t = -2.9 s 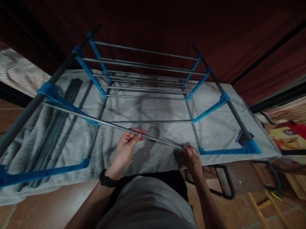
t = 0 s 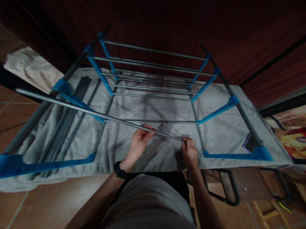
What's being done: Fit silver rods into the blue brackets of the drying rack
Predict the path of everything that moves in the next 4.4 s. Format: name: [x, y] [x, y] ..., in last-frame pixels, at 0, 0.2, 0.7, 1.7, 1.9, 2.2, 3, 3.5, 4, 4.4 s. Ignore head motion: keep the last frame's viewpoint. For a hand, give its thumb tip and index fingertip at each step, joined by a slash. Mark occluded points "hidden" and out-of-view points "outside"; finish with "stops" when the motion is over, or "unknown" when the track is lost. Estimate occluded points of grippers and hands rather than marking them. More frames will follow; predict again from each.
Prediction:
silver metal rod: [131, 125] [132, 125] [132, 131] [141, 137] [145, 136] [149, 135] [155, 135] stops
left hand: [155, 131]/[152, 129] [153, 131]/[150, 128] [157, 134]/[156, 133] [155, 137]/[154, 137] [149, 136]/[148, 136] [128, 132]/[126, 135] [112, 137]/[112, 132] [113, 137]/[116, 132] [123, 138]/[126, 133] [127, 139]/[131, 133]
right hand: [184, 143]/[182, 140] [185, 142]/[184, 141] [188, 141]/[186, 138] [189, 136]/[188, 135] [190, 135]/[189, 137] [193, 136]/[191, 137] [198, 135]/[196, 137] [197, 136]/[195, 138] [194, 136]/[194, 137] [191, 137]/[194, 138]

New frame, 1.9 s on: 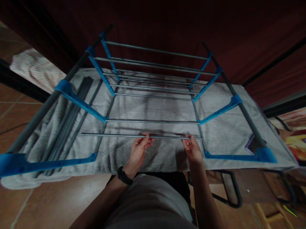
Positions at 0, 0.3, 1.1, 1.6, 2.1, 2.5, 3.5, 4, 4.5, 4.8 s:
silver metal rod: [146, 136] [150, 135] [156, 135] stops
left hand: [149, 136]/[148, 136] [129, 132]/[127, 135] [113, 137]/[114, 131] [114, 137]/[117, 132] [124, 138]/[127, 132] [128, 139]/[132, 133] [131, 138]/[134, 134] [134, 139]/[136, 135] stops
right hand: [191, 136]/[190, 137] [194, 136]/[192, 138] [199, 135]/[197, 138] [198, 136]/[196, 138] [195, 137]/[195, 137] [192, 138]/[195, 138] [193, 137]/[195, 141] stops

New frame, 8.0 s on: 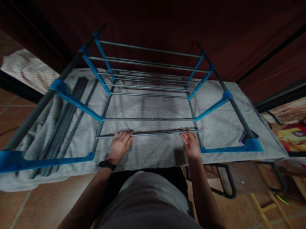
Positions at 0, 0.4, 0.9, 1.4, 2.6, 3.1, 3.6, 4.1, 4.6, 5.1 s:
silver metal rod: [150, 133] [149, 132] [146, 132] [146, 131] [148, 126] [149, 125] [149, 125] [149, 124] [150, 124] [152, 125]
left hand: [133, 138]/[133, 135] [132, 138]/[132, 134] [131, 138]/[132, 134] [129, 136]/[131, 133] [130, 133]/[131, 130] [132, 131]/[133, 129] stops
right hand: [188, 131]/[190, 134] [187, 129]/[189, 132] [185, 128]/[187, 129] [184, 129]/[186, 129] [185, 119]/[187, 119] [186, 118]/[188, 117] [187, 117]/[189, 117] [187, 118]/[189, 118] [185, 119]/[187, 120] [170, 124]/[171, 124]

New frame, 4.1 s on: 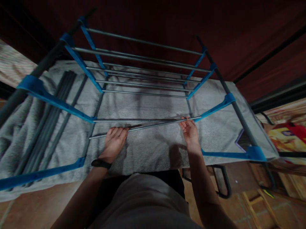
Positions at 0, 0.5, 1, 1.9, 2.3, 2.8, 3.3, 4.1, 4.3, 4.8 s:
silver metal rod: [146, 127] [147, 126] [149, 127] [148, 126] [149, 125] [146, 126] [148, 125] [147, 123] [145, 121] [144, 119]
left hand: [127, 134]/[129, 131] [126, 134]/[130, 130] [127, 135]/[131, 130] [120, 134]/[121, 129] [107, 133]/[105, 129] [102, 131]/[94, 128] [99, 130]/[94, 130] [94, 126]/[91, 126] [89, 122]/[86, 122] [86, 118]/[82, 119]
right hand: [186, 120]/[188, 121] [183, 122]/[186, 122] [169, 127]/[170, 127] [161, 126]/[161, 125] [161, 125]/[161, 125] [161, 125]/[161, 124] [161, 127]/[162, 127] [160, 130]/[159, 126] stops

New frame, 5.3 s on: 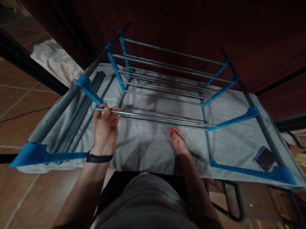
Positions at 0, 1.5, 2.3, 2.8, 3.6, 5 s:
left hand: [109, 108]/[107, 106] [112, 103]/[112, 105] [109, 105]/[106, 101] [108, 107]/[104, 100] [113, 111]/[109, 105] [112, 113]/[113, 108]
right hand: [174, 133]/[174, 129] [137, 118]/[129, 110] [132, 115]/[126, 111] [125, 113]/[116, 107] [128, 114]/[119, 108] [127, 116]/[119, 112]

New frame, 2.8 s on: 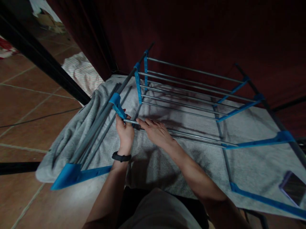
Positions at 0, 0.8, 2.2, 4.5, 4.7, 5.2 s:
silver metal rod: [194, 87] [194, 87] [194, 87] hidden [185, 97] [186, 86]
left hand: [129, 119]/[126, 112] [132, 123]/[128, 117] [131, 124]/[132, 120] [160, 112]/[162, 110] [160, 112]/[162, 111] [165, 116]/[170, 114]

